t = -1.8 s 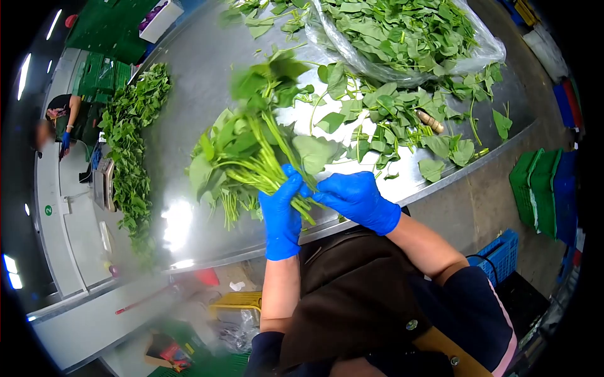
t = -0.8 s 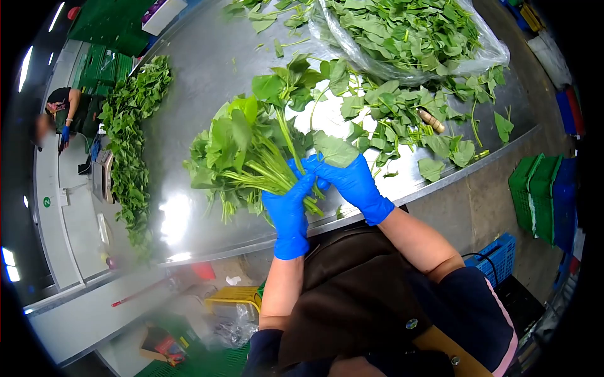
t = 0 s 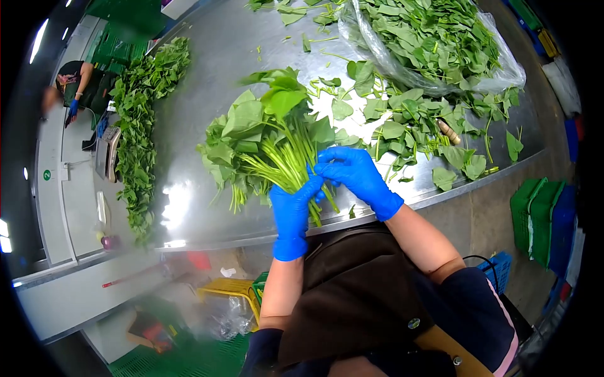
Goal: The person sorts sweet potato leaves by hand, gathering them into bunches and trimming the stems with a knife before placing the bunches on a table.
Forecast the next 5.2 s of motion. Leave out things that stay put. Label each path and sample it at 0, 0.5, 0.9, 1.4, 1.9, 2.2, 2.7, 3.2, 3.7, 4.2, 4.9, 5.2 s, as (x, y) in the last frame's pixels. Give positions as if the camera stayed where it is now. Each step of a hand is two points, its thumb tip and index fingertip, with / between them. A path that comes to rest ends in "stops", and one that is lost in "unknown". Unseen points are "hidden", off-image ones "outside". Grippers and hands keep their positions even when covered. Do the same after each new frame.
bunch of sweet potato leaves: (269, 141) (206, 175) (213, 183) (207, 166) (271, 140) (258, 152) (255, 187) (195, 244) (223, 341) (242, 339) (168, 213) (193, 185)
leafy sweet potato sprig: hidden hidden (318, 145) (339, 110) (333, 123) hidden hidden hidden hidden hidden hidden hidden
leafy sweet potato sprig: hidden hidden hidden hidden hidden hidden hidden hidden hidden hidden (326, 113) (342, 99)
left hand: (318, 179)/(308, 165) (251, 177)/(242, 166) (226, 188)/(224, 174) (224, 193)/(225, 175) (318, 176)/(310, 162) (325, 180)/(318, 168) (304, 206)/(288, 192) (225, 238)/(217, 229) (232, 336)/(229, 331) (250, 335)/(251, 330) (190, 236)/(192, 216) (224, 200)/(229, 183)
right hand: (322, 169)/(317, 159) (386, 139)/(372, 131) (332, 186)/(345, 180) (355, 166)/(356, 166) (345, 189)/(339, 189) (360, 173)/(353, 173) (317, 190)/(316, 184) (354, 112)/(338, 100) (324, 118)/(315, 101) (322, 146)/(315, 137) (327, 174)/(340, 172) (354, 164)/(350, 169)

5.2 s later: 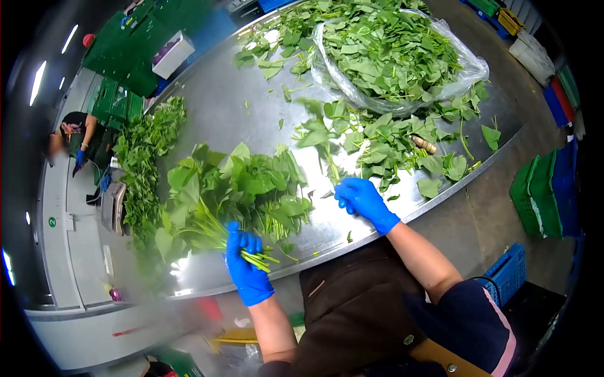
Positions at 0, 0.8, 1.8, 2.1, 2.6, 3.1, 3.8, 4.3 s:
bunch of sweet potato leaves: (203, 221) (266, 166) (287, 144) (250, 161) (255, 177) (214, 211) (192, 240) (202, 229)
leafy sweet potato sprig: (319, 137) (298, 145) hidden hidden hidden hidden hidden hidden
left hand: (231, 232)/(234, 219) (304, 183)/(293, 171) (347, 166)/(332, 159) (297, 159)/(293, 153) (303, 192)/(289, 184) (258, 216)/(247, 208) (208, 255)/(210, 244) (226, 234)/(229, 230)
right hand: (339, 189)/(337, 195) (345, 207)/(350, 217) (357, 176)/(351, 168) (399, 143)/(388, 146) (308, 179)/(301, 174) (294, 227)/(287, 225) (308, 219)/(309, 218) (305, 219)/(310, 221)

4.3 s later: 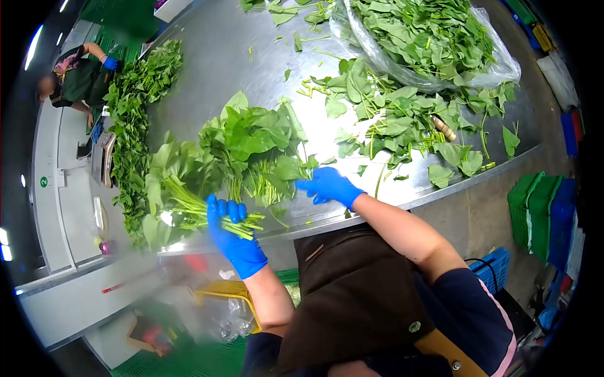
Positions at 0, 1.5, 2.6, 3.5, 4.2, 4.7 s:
bunch of sweet potato leaves: (184, 196) (213, 171) (205, 205) (243, 154) (220, 170) (217, 170)
left hand: (211, 202)/(215, 197) (259, 184)/(245, 178) (210, 214)/(214, 206) (306, 175)/(285, 160) (272, 176)/(258, 167) (266, 183)/(254, 171)
right hand: (302, 187)/(308, 189) (358, 133)/(375, 121) (292, 187)/(294, 194) (322, 189)/(324, 185) (332, 159)/(323, 154) (299, 181)/(292, 182)

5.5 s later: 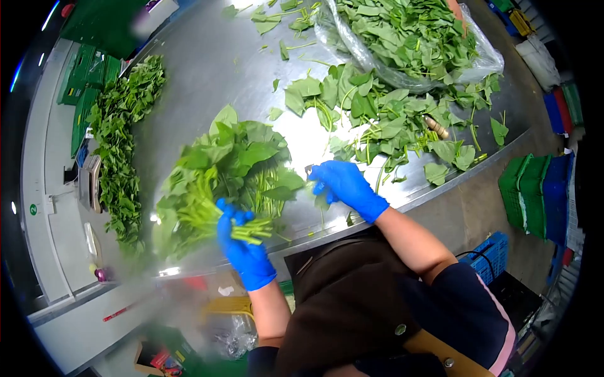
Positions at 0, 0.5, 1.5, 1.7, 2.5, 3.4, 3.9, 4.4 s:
bunch of sweet potato leaves: (196, 207) (196, 207) (220, 205) (197, 221) (201, 236) (202, 206) (216, 205) (223, 194)
leafy sweet potato sprig: hidden (296, 100) (269, 158) hidden hidden hidden hidden hidden
left hand: (226, 218)/(220, 201) (236, 222)/(230, 210) (278, 204)/(255, 196) (228, 220)/(227, 211) (212, 246)/(217, 228) (263, 201)/(242, 192) (250, 205)/(248, 197) (280, 206)/(253, 192)
right hand: (314, 169)/(314, 181) (328, 153)/(328, 158) (311, 195)/(304, 198) (337, 166)/(329, 166) (280, 201)/(283, 207) (324, 187)/(321, 175) (346, 186)/(330, 176) (298, 191)/(291, 191)

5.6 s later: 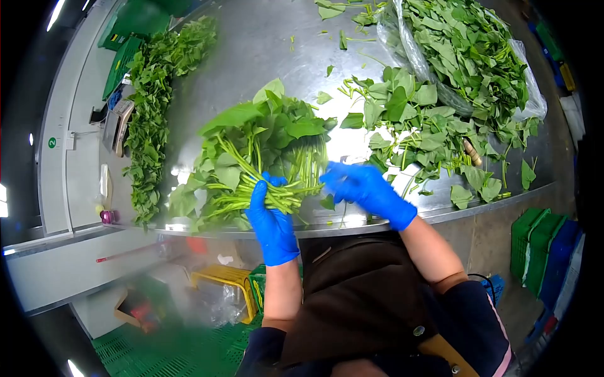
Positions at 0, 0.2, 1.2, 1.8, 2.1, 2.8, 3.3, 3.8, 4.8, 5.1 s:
bunch of sweet potato leaves: (231, 170) (227, 172) (205, 189) (184, 188) (197, 178) (259, 166) (262, 166) (237, 172) (211, 187) (234, 171)
left hand: (260, 184)/(263, 176) (259, 188)/(259, 176) (246, 202)/(237, 190) (196, 221)/(199, 212) (223, 211)/(220, 203) (314, 196)/(288, 175) (306, 192)/(296, 179) (272, 201)/(267, 183) (246, 198)/(246, 189) (287, 190)/(275, 178)
right hand: (337, 182)/(329, 172) (317, 201)/(314, 192) (319, 182)/(313, 175) (325, 179)/(322, 181) (341, 163)/(340, 165) (326, 202)/(324, 194) (330, 191)/(328, 186) (356, 156)/(342, 156) (368, 158)/(360, 160) (411, 149)/(400, 151)

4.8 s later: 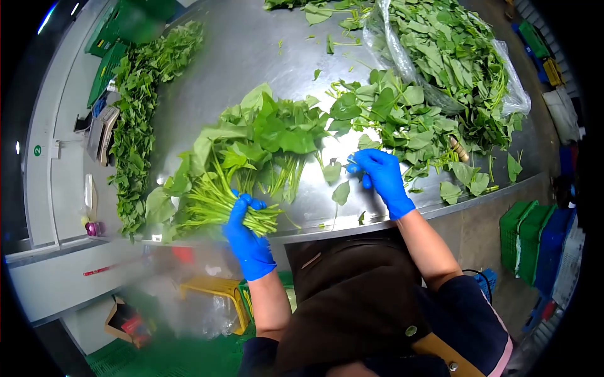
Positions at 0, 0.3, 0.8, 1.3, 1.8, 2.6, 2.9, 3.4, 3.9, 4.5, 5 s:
bunch of sweet potato leaves: (203, 190) (227, 173) (267, 167) (242, 187) (250, 177) (233, 186) (240, 185) (215, 199) (222, 185) (242, 192) (249, 174)
handful of sweet potato stalks: hidden hidden hidden hidden hidden hidden hidden (297, 138) (337, 143) (279, 111) hidden
left hand: (239, 201)/(238, 192) (282, 191)/(268, 180) (321, 195)/(308, 180) (286, 196)/(275, 186) (303, 195)/(289, 182) (286, 194)/(268, 183) (297, 196)/(279, 179) (243, 206)/(245, 197) (262, 202)/(257, 191) (295, 189)/(283, 180) (299, 194)/(276, 177)
right hand: (360, 157)/(352, 159) (402, 146)/(391, 149) (351, 202)/(344, 208) (370, 168)/(364, 158) (364, 141)/(356, 135) (355, 155)/(366, 133) (317, 193)/(312, 191) (333, 184)/(346, 180) (391, 159)/(395, 162) (371, 181)/(365, 178) (336, 209)/(327, 196)

